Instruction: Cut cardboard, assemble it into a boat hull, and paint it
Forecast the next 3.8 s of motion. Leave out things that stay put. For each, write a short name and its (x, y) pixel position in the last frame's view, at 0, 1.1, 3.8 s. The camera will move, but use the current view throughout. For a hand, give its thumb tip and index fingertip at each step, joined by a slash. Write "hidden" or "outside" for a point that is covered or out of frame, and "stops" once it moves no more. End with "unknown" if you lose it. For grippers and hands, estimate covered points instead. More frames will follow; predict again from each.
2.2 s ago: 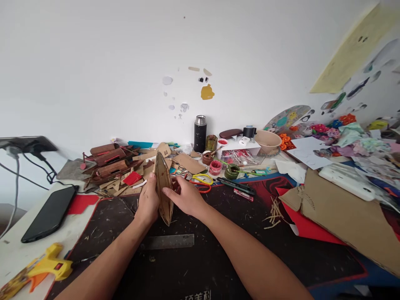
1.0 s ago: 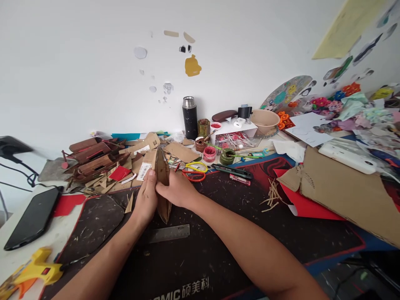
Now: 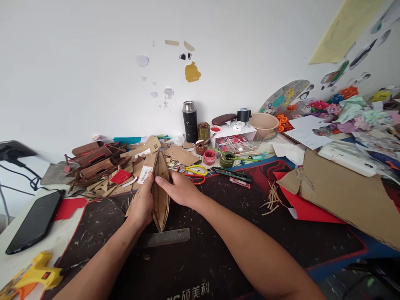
cardboard boat hull: (161, 189) (162, 190) (144, 179)
left hand: (150, 173)/(159, 172) (154, 175)/(164, 174) (139, 171)/(145, 172)
right hand: (154, 179)/(156, 177) (153, 181)/(155, 177) (155, 185)/(156, 185)

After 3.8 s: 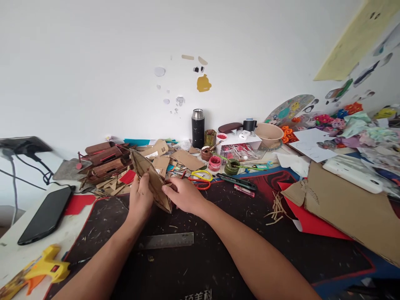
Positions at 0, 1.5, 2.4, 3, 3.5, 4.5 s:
cardboard boat hull: (152, 181) (153, 180) (171, 184) (178, 182) (186, 178) (185, 180)
left hand: (148, 172)/(153, 174) (148, 171)/(151, 169) (172, 178)/(169, 167) (179, 183)/(172, 182) (184, 193)/(181, 176) (184, 200)/(188, 183)
right hand: (162, 187)/(162, 188) (165, 193)/(164, 192) (172, 168)/(177, 176) (183, 159)/(178, 165) (192, 155)/(184, 157) (183, 163)/(179, 162)

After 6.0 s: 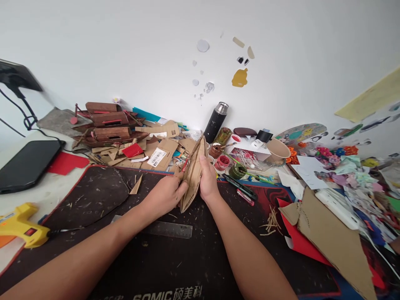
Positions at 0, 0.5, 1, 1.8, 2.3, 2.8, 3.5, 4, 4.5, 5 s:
cardboard boat hull: (193, 174) (189, 171) (186, 170) (178, 174) (177, 175) (173, 171) (175, 174) (174, 177) (173, 175) (180, 169)
left hand: (186, 182)/(184, 188) (181, 177)/(180, 181) (179, 170)/(173, 175) (174, 164)/(175, 166) (173, 167)/(175, 164) (170, 163)/(170, 158) (172, 163)/(173, 161) (170, 161)/(170, 157) (169, 158)/(168, 154) (180, 164)/(176, 163)
right hand: (201, 154)/(190, 153) (197, 155)/(187, 158) (187, 163)/(186, 169) (179, 171)/(177, 173) (178, 172)/(176, 173) (175, 176)/(172, 175) (172, 178)/(169, 179) (169, 181)/(166, 180) (169, 180)/(167, 179) (174, 173)/(173, 174)

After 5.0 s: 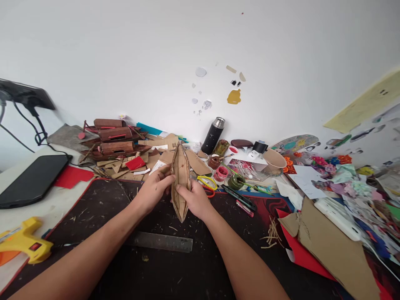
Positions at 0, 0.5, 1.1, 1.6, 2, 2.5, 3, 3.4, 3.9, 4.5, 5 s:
cardboard boat hull: (181, 181) (180, 181) (175, 177) (171, 178) (167, 175) (163, 173) (174, 170) (171, 168) stops
left hand: (181, 177)/(177, 175) (178, 173)/(179, 175) (174, 169)/(180, 167) (164, 158)/(180, 167) (160, 154)/(173, 164) (156, 153)/(170, 163) unknown
right hand: (175, 185)/(174, 186) (173, 186)/(174, 187) (170, 186)/(170, 189) (167, 186)/(166, 189) (171, 182)/(168, 192) (175, 179)/(172, 193) (177, 176)/(175, 184) (174, 180)/(174, 184) (175, 180)/(175, 184) (174, 181)/(175, 186) (174, 184)/(174, 187)

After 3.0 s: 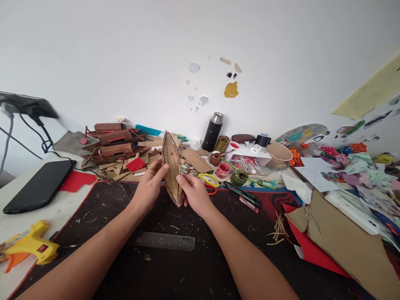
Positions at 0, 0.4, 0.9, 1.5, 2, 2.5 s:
right hand: (175, 175)/(174, 183) (173, 179)/(174, 183) (174, 179)/(175, 182) (173, 179)/(175, 185) (174, 183)/(175, 186) (177, 185)/(176, 188)

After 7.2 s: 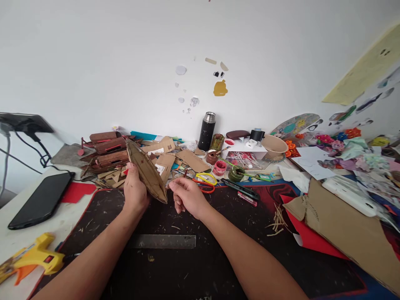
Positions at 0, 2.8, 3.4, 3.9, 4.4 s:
cardboard boat hull: hidden (162, 174) (159, 173) (149, 169) (148, 166)
right hand: (166, 181)/(169, 189) (164, 200)/(166, 200) (159, 195)/(163, 200) (166, 186)/(168, 190) (161, 195)/(160, 186)

